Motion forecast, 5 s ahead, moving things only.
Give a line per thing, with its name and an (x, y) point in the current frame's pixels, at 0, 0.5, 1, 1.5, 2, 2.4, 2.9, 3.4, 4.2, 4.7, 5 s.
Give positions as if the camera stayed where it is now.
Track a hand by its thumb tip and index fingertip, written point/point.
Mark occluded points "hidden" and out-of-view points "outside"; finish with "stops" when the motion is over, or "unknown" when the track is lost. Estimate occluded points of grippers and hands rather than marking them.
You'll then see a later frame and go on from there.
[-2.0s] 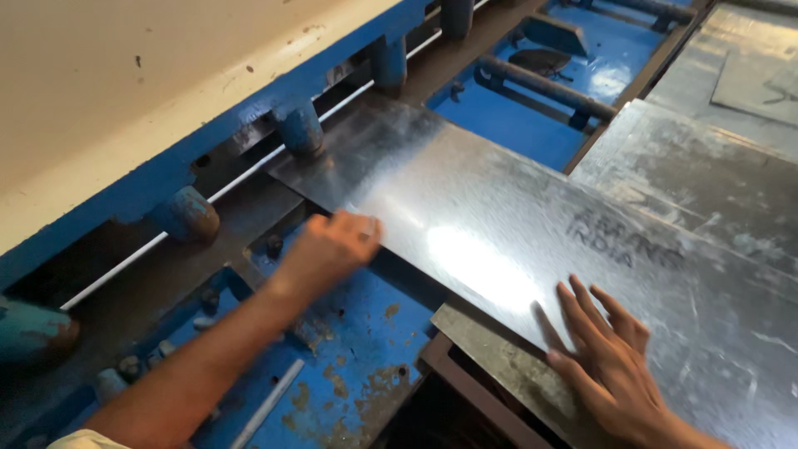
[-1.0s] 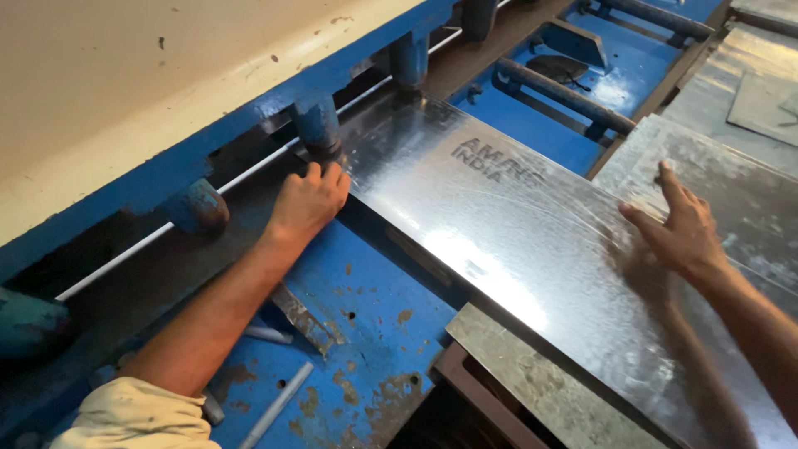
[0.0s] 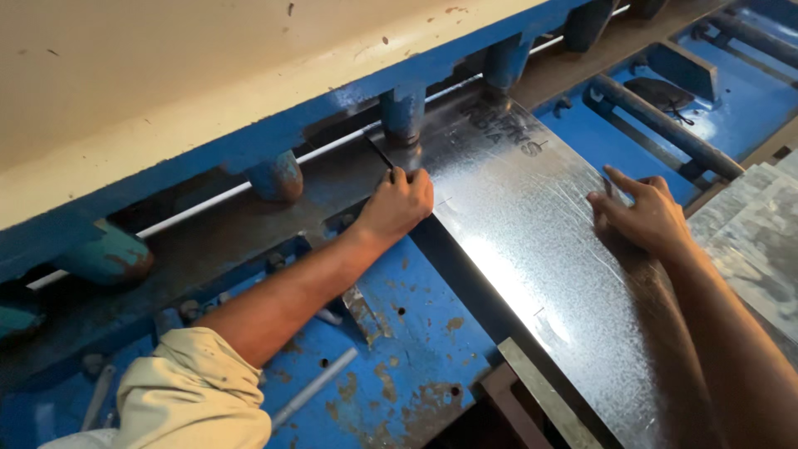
long galvanized steel sheet: (549, 262) (554, 251) (554, 249) (551, 249) (546, 245) (546, 248) (548, 250) (545, 250) (540, 243) stops
left hand: (415, 186)/(409, 186) (412, 185)/(413, 162) (405, 188)/(405, 168) (405, 185)/(404, 166) (417, 198)/(418, 173) (415, 198)/(419, 174) (413, 198)/(417, 174) (413, 196)/(418, 172) (414, 199)/(417, 173) (423, 205)/(427, 184) (427, 207)/(433, 192)
right hand: (589, 198)/(610, 169) (574, 177)/(589, 161) (575, 176)/(584, 172) (574, 176)/(586, 169) (574, 173)/(587, 168) (574, 173)/(587, 167) stops

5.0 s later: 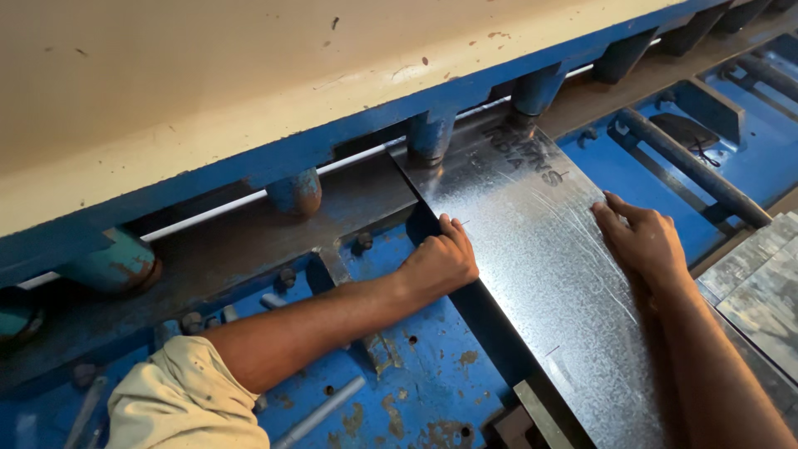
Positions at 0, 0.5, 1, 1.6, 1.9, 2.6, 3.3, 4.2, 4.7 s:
long galvanized steel sheet: (561, 281) (560, 281) (561, 283) (561, 284) (576, 283) (581, 289) (575, 291) (559, 277) (558, 283)
left hand: (447, 232)/(455, 217) (443, 231)/(454, 220) (447, 236)/(453, 220) (439, 269)/(456, 223) (464, 280)/(474, 258) (473, 278)/(479, 266) (433, 218)/(428, 219) (425, 203)/(433, 183) (425, 204)/(433, 184)
right hand: (597, 207)/(607, 200) (595, 207)/(607, 198) (598, 208)/(607, 204) (606, 203)/(629, 180) (700, 269)/(724, 234) (712, 349)/(726, 317) (637, 260)/(647, 230) (592, 197)/(597, 180) (591, 197)/(594, 184)

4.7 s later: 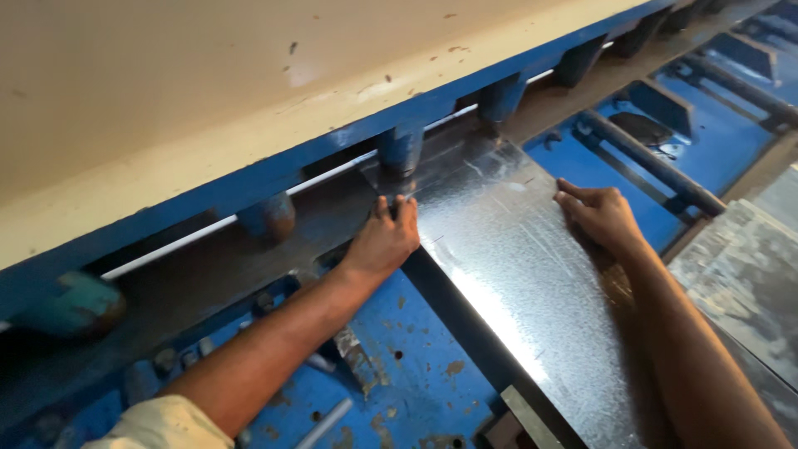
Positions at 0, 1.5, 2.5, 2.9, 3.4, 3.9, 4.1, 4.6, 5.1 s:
left hand: (401, 217)/(407, 196) (401, 213)/(402, 196) (399, 210)/(401, 194) (399, 211)/(403, 194) (399, 209)/(401, 194) (396, 207)/(398, 195) (397, 210)/(396, 196) (397, 204)/(394, 198) (434, 247)/(430, 237)

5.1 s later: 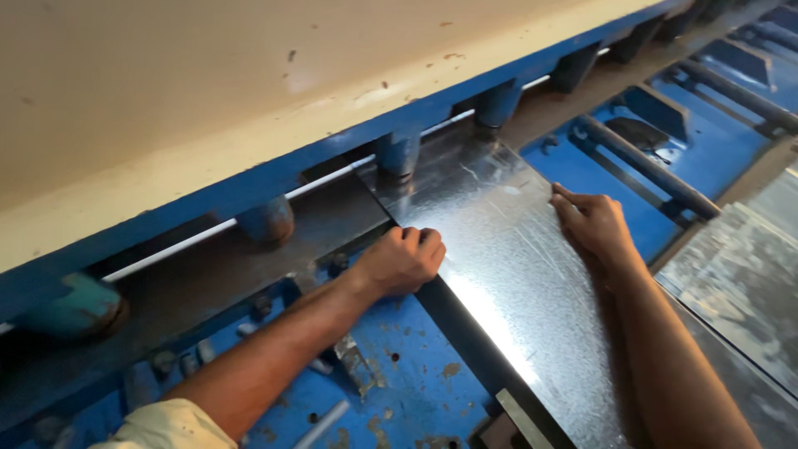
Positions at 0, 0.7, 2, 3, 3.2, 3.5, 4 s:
left hand: (429, 252)/(425, 242) (419, 246)/(420, 243) (442, 281)/(445, 281) (448, 272)/(441, 268) (437, 253)/(430, 251) (416, 229)/(412, 227) (413, 231)/(408, 231)
right hand: (555, 200)/(556, 190) (554, 196)/(557, 184) (653, 291)/(660, 255) (604, 254)/(614, 225) (592, 241)/(603, 213) (564, 231)/(577, 204) (569, 228)/(583, 211)

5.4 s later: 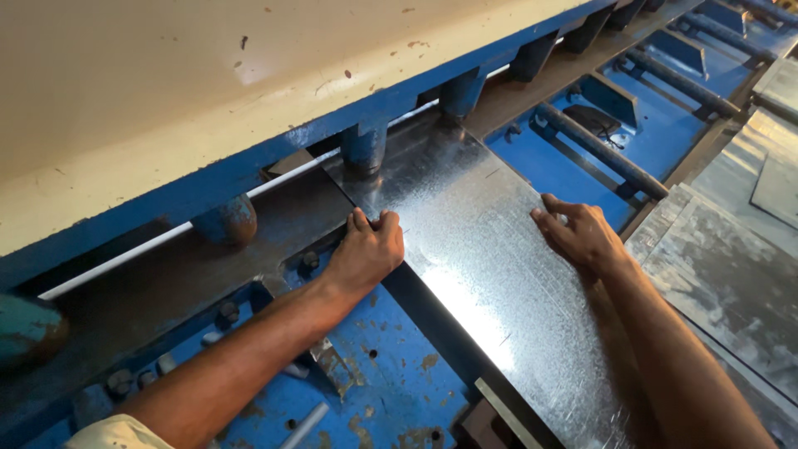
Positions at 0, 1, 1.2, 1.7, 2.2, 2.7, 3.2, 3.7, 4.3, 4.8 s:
long galvanized steel sheet: (517, 277) (504, 263) (504, 267) (506, 274) (506, 276) (504, 276) (505, 271) (505, 275) (506, 276) (502, 268)

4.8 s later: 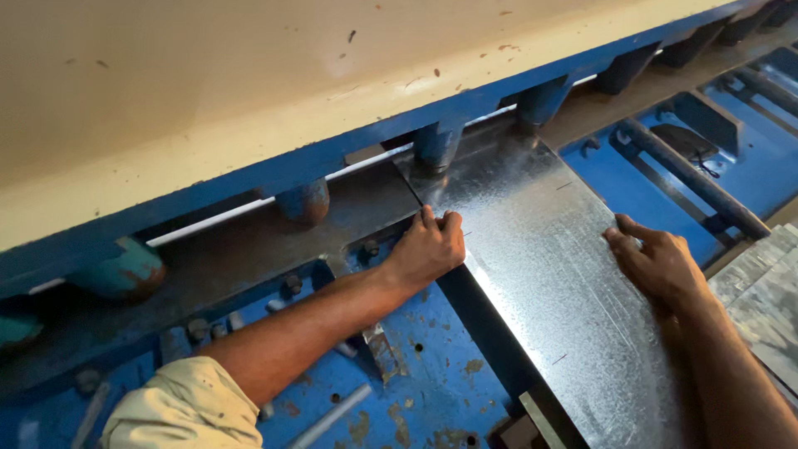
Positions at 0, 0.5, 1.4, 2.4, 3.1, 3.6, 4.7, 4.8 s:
left hand: (442, 225)/(439, 220) (442, 221)/(444, 220) (434, 261)/(444, 227) (476, 301)/(495, 287) (443, 238)/(455, 220) (434, 225)/(439, 204) (433, 226)/(430, 226) (431, 220)/(428, 226)
right hand: (607, 234)/(619, 219) (614, 231)/(621, 215) (618, 225)/(621, 232) (632, 264)/(658, 209) (615, 251)/(628, 210) (599, 216)/(600, 194) stops

